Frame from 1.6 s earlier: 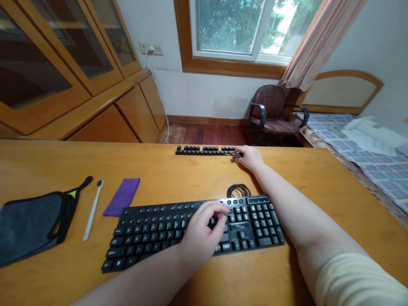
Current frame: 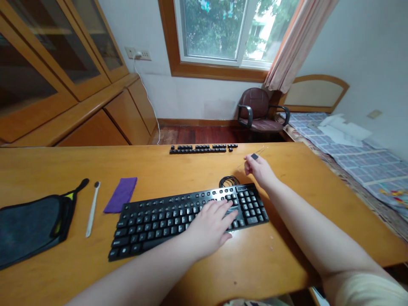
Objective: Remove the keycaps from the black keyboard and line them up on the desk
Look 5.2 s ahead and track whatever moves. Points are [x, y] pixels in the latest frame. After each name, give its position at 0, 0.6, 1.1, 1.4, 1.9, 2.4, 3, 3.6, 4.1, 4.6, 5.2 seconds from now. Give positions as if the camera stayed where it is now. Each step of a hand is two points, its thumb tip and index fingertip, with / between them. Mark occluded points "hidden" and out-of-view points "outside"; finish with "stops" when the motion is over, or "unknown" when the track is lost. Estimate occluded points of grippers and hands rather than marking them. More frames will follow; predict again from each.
wire keycap puller: [254, 156] [244, 186] [222, 185] [222, 200] [229, 192] [239, 182] [238, 188] [233, 199] [230, 199] [244, 187] [235, 199]
black keycap: hidden hidden hidden hidden [221, 203] [226, 194] [218, 200] [213, 201] [210, 198] [208, 196] [214, 194]
left hand: [232, 239]/[238, 215] [237, 247]/[240, 222] [232, 233]/[238, 217] [231, 233]/[238, 218] [233, 235]/[239, 215] [226, 218]/[225, 214] [217, 204]/[221, 198] [214, 199]/[220, 196] [212, 199]/[213, 191] [209, 210]/[215, 198] [216, 198]/[216, 189]
right hand: [248, 154]/[247, 161] [238, 190]/[234, 191] [220, 191]/[221, 195] [223, 207]/[219, 207] [223, 196]/[225, 201] [231, 185]/[230, 192] [227, 192]/[228, 202] [228, 205]/[220, 204] [223, 204]/[218, 202] [236, 186]/[227, 186] [223, 204]/[219, 193]

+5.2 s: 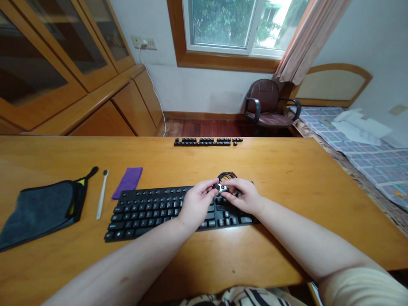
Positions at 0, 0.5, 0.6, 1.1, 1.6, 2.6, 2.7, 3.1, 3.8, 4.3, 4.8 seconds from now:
wire keycap puller: [237, 192] [236, 194] [237, 194] [237, 193] [251, 148] [244, 141] stops
black keycap: [216, 186] [219, 189] [221, 190] [222, 191] [244, 148] [240, 144] stops
left hand: [218, 190]/[219, 181] [220, 193]/[218, 182] [219, 193]/[221, 185] [220, 194]/[217, 187] [219, 191]/[221, 189] stops
right hand: [225, 196]/[221, 186] [222, 199]/[219, 188] [222, 198]/[220, 189] [222, 199]/[220, 188] [243, 150]/[245, 147] [242, 145]/[242, 144] [241, 146]/[242, 145] [241, 148]/[242, 146] [241, 146]/[241, 144] stops

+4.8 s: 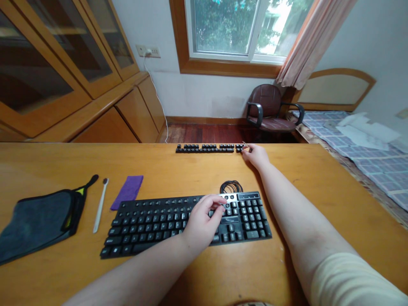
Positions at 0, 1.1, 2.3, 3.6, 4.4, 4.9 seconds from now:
wire keycap puller: [248, 148] [248, 149] [240, 187] [247, 196] [253, 185] [245, 190]
black keycap: hidden hidden hidden [234, 206] [235, 198] [224, 207]
right hand: [243, 151]/[244, 149] [244, 152]/[243, 148] [237, 184]/[234, 193] [238, 206]/[235, 206] [241, 184]/[246, 191] [234, 196]/[234, 200]

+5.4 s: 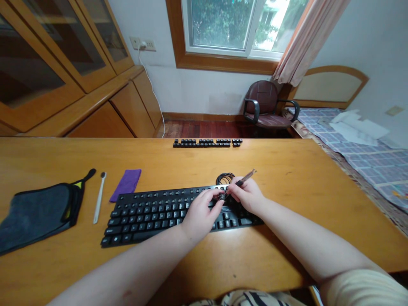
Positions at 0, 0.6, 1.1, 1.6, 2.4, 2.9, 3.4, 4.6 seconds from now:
wire keycap puller: [240, 183] [239, 183] [237, 182] [236, 183] outside hidden hidden [237, 163]
black keycap: [219, 196] [221, 198] [226, 199] [225, 198] [233, 255] outside hidden [224, 173]
left hand: [221, 201]/[224, 194] [223, 203]/[226, 194] [224, 202]/[229, 202] [224, 201]/[227, 195] [231, 235]/[240, 236] [231, 240]/[238, 237] [227, 227]/[237, 226] [221, 172]/[224, 170]
right hand: [228, 185]/[230, 195] [227, 185]/[227, 194] [225, 183]/[229, 194] [224, 185]/[227, 194] [372, 297]/[354, 285] unknown

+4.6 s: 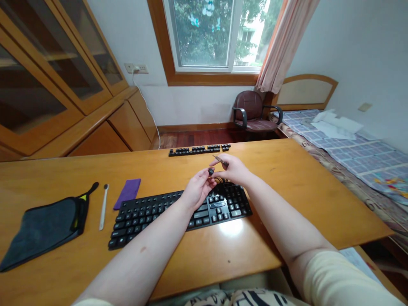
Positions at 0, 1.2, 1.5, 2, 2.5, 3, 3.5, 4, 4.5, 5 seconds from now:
wire keycap puller: [224, 163] [240, 153] [237, 157] [236, 149] [234, 149] [235, 149] [235, 149] [236, 149] [236, 149] [230, 150]
black keycap: [211, 172] [233, 156] [234, 160] [233, 150] [231, 150] [231, 149] [231, 149] [232, 150] [232, 150] hidden
right hand: [212, 175]/[210, 167] [232, 160]/[232, 158] [235, 160]/[235, 158] [233, 150]/[234, 151] [233, 150]/[232, 148] [233, 150]/[231, 148] [233, 150]/[232, 149] [233, 149]/[232, 149] [233, 149]/[232, 148] [230, 153]/[227, 147]

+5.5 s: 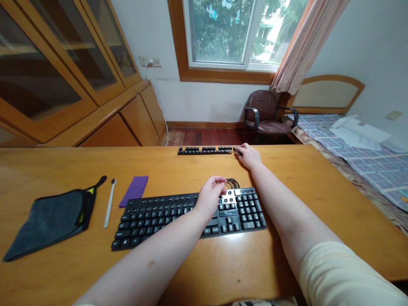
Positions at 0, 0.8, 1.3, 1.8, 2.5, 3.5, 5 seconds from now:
wire keycap puller: [239, 153] [250, 148] [246, 152] [246, 152] [245, 152] [248, 151] [250, 151]
right hand: [236, 154]/[235, 148] [246, 149]/[245, 148] [243, 153]/[242, 151] [242, 153]/[241, 151] [241, 154]/[241, 151] [245, 153]/[243, 150] [247, 153]/[245, 151]

